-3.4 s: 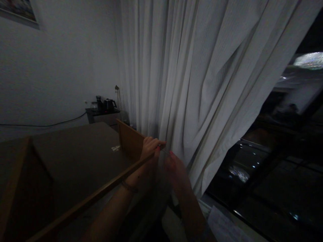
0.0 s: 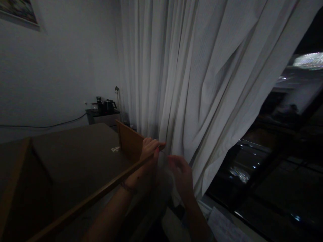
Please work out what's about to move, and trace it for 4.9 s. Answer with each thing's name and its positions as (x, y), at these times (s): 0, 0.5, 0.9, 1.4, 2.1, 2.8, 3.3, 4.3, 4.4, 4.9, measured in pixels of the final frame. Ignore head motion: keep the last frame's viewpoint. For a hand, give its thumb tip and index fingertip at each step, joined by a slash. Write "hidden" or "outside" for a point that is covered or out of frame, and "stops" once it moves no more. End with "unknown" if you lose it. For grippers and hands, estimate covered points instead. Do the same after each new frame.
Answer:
right hand: (169, 159)/(168, 158) (171, 159)/(171, 150) (174, 158)/(170, 154) (172, 158)/(169, 154) (172, 158)/(170, 156) (170, 160)/(169, 153) (171, 159)/(169, 156) (173, 157)/(169, 155) (172, 157)/(169, 155) (173, 154)/(172, 152)

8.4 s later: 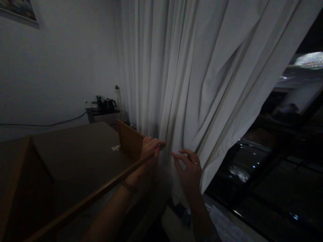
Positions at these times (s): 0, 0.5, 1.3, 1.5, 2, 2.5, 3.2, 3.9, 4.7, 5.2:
right hand: (176, 157)/(173, 155) (174, 158)/(172, 153) (173, 155)/(172, 153) (171, 160)/(168, 159) (171, 159)/(167, 154) (174, 161)/(167, 158) (176, 161)/(167, 158) (172, 163)/(168, 155) (174, 152)/(173, 155) (175, 152)/(171, 150)

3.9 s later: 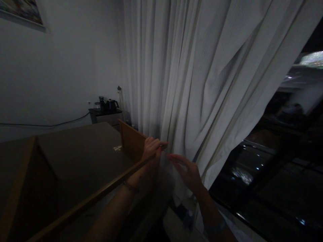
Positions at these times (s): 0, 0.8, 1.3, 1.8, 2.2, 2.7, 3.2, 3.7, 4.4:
right hand: (173, 164)/(170, 156) (176, 153)/(175, 156) (177, 153)/(173, 151) (176, 152)/(173, 150) (175, 158)/(169, 154) (178, 150)/(175, 146) (174, 158)/(173, 158) (172, 155)/(171, 150) (169, 162)/(166, 158)

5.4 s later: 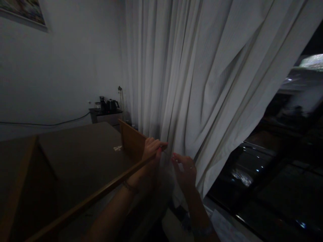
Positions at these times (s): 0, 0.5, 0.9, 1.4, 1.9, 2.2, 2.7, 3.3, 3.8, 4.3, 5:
right hand: (173, 160)/(171, 156) (172, 157)/(169, 154) (168, 167)/(166, 158) (174, 149)/(172, 142) (172, 159)/(170, 152) (171, 155)/(168, 162) (172, 156)/(170, 153) (174, 154)/(170, 152) (172, 159)/(170, 155) (173, 152)/(173, 142) (166, 167)/(164, 158)

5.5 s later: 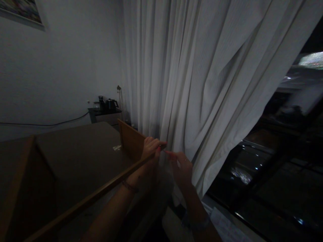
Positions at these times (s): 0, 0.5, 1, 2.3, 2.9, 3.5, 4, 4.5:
right hand: (171, 155)/(165, 152) (176, 151)/(174, 145) (173, 155)/(171, 146) (173, 152)/(176, 167) (172, 150)/(170, 164) (166, 163)/(163, 157) (171, 160)/(172, 149) (173, 158)/(170, 153)

